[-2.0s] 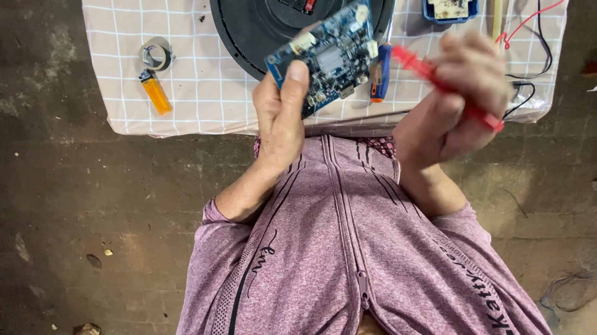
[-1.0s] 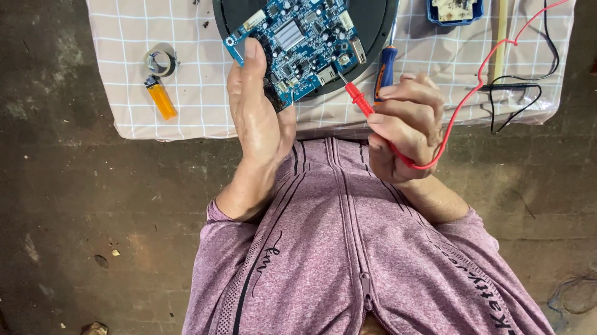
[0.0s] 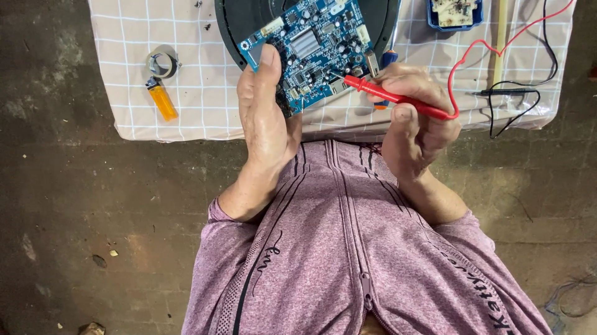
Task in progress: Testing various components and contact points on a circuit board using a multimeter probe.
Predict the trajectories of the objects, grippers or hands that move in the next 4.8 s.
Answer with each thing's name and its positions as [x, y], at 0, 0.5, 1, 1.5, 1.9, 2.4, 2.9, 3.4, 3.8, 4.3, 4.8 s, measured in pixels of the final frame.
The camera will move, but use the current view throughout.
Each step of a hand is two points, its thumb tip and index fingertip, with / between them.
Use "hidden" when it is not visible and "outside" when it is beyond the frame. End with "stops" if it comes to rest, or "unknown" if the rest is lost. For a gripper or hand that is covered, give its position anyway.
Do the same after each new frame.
blue circuit board: [309, 48] [307, 44] [309, 41] [314, 34] [318, 36] [320, 37] [318, 35] [327, 40] [328, 41] [331, 44] [325, 39]
red multimeter probe: [396, 98] [408, 104] [402, 106] [410, 113] [384, 117] [380, 112] [376, 116] [393, 111] [394, 111] [393, 110] [396, 116]
left hand: [267, 54]/[271, 51] [264, 52]/[250, 58] [272, 48]/[276, 59] [277, 50]/[272, 71] [284, 63]/[270, 96] [287, 62]/[279, 91] [287, 61]/[277, 91] [292, 60]/[292, 58] [298, 60]/[287, 88] [296, 56]/[294, 58] [295, 67]/[295, 85]
right hand: [404, 108]/[385, 95] [416, 117]/[402, 99] [408, 123]/[400, 98] [414, 134]/[403, 107] [386, 136]/[379, 108] [380, 129]/[372, 103] [377, 131]/[370, 108] [397, 125]/[387, 106] [400, 126]/[390, 105] [400, 126]/[389, 103] [401, 133]/[391, 107]

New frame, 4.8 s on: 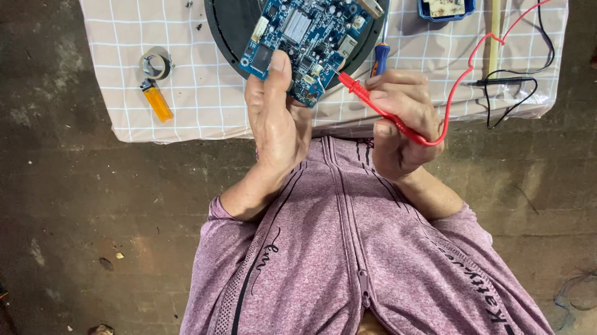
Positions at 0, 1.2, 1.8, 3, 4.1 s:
blue circuit board: [310, 35] [295, 40] [304, 39] [325, 63] [345, 44]
red multimeter probe: [381, 109] [342, 109] [391, 108] [372, 15] [419, 15]
left hand: [281, 64]/[284, 83] [286, 80]/[282, 118] [281, 75]/[275, 67] [295, 56]/[311, 36] unknown
right hand: [386, 125]/[376, 100] [344, 121]/[335, 98] [395, 125]/[386, 102] [381, 15]/[357, 18] [387, 9]/outside

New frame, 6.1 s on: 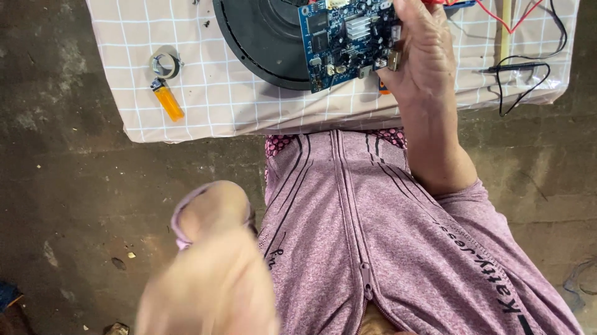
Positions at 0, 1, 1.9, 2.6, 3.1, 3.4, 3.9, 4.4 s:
blue circuit board: [351, 41] [320, 36] [321, 3] [308, 6] [318, 12] [328, 14] [323, 15] [315, 16]
red multimeter probe: [433, 2] [463, 1] [397, 83] [411, 90] [429, 88] [423, 93] [416, 89] [430, 79]
right hand: outside [430, 16]/outside [411, 99]/[396, 79] [425, 107]/[412, 82] [446, 108]/[428, 81] [438, 112]/[424, 84] [428, 110]/[418, 86] [444, 101]/[431, 74]

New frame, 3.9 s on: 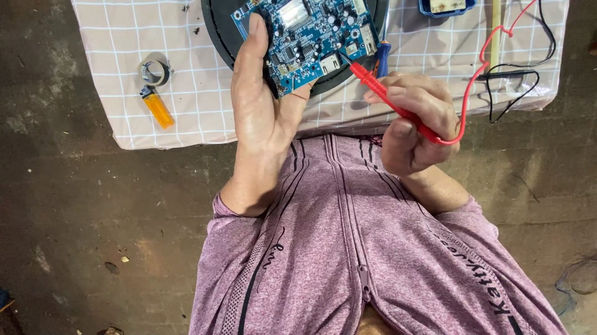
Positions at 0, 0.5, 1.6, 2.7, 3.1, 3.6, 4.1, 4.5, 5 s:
blue circuit board: [304, 28] [297, 28] [295, 32] [283, 25] [282, 28] [286, 33] [286, 40] [291, 52] [295, 57]
red multimeter probe: [395, 103] [407, 94] [387, 97] [396, 105] [392, 111] [386, 113] [419, 101] [436, 81] [439, 82]
left hand: [254, 30]/[272, 5] [255, 35]/[254, 20] [257, 47]/[250, 37] [245, 41]/[245, 24] [238, 29]/[246, 9] [245, 30]/[259, 10] [243, 32]/[260, 23] [251, 42]/[252, 27] [260, 40]/[267, 25]
right hand: [406, 125]/[397, 100] [421, 116]/[409, 89] [388, 119]/[384, 92] [400, 127]/[395, 99] [397, 135]/[395, 107] [390, 137]/[386, 109] [437, 118]/[419, 96] [468, 81]/[435, 72] [471, 86]/[441, 74]

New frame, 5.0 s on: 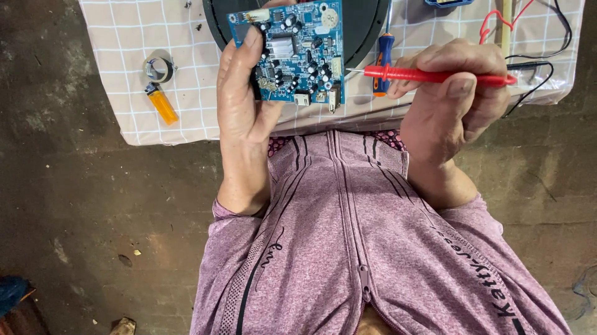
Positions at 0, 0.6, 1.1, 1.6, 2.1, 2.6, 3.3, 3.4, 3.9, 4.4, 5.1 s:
red multimeter probe: [437, 76] [427, 81] [424, 77] [417, 75] [420, 75] [422, 73] [424, 74] [423, 74] [427, 75] [425, 74] [414, 79]
left hand: [254, 36]/[263, 21] [258, 31]/[287, 7] [255, 34]/[284, 12] [246, 42]/[266, 17] [247, 45]/[246, 35] [250, 44]/[250, 32] [254, 43]/[237, 35] [254, 41]/[246, 35] [251, 45]/[247, 33] [253, 44]/[241, 32] [243, 43]/[242, 32]
right hand: [468, 80]/[439, 68] [457, 87]/[426, 71] [451, 80]/[423, 68] [434, 73]/[410, 64] [444, 75]/[415, 69] [441, 71]/[413, 64] [449, 73]/[424, 68] [447, 73]/[420, 67] [452, 73]/[431, 67] [448, 72]/[426, 66] [415, 81]/[407, 69]

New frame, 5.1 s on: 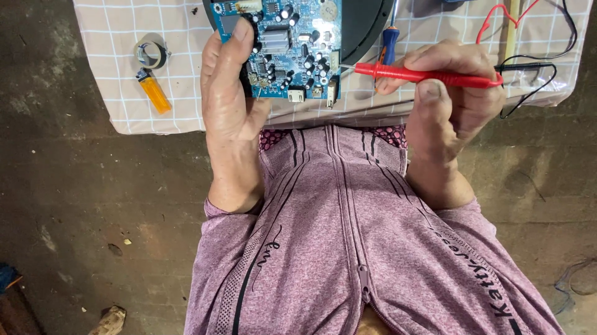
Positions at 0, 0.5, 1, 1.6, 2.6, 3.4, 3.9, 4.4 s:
blue circuit board: [285, 47] [291, 56] [298, 61] [303, 65] [309, 69] [316, 73] [318, 75] [322, 86]
red multimeter probe: [425, 77] [445, 67] [440, 58] [435, 54] [423, 64] [419, 58] [418, 48] [441, 35]
left hand: [246, 31]/[243, 19] [254, 37]/[283, 15] [266, 39]/[293, 21] [274, 45]/[303, 26] [279, 49]/[309, 30] [290, 54]/[318, 37] [294, 58]/[322, 39] [310, 76]/[334, 59]
right hand: [427, 79]/[417, 67] [455, 68]/[440, 55] [455, 60]/[437, 47] [449, 51]/[431, 41] [431, 62]/[416, 52] [427, 57]/[408, 46] [430, 39]/[406, 40] [460, 23]/[424, 30]

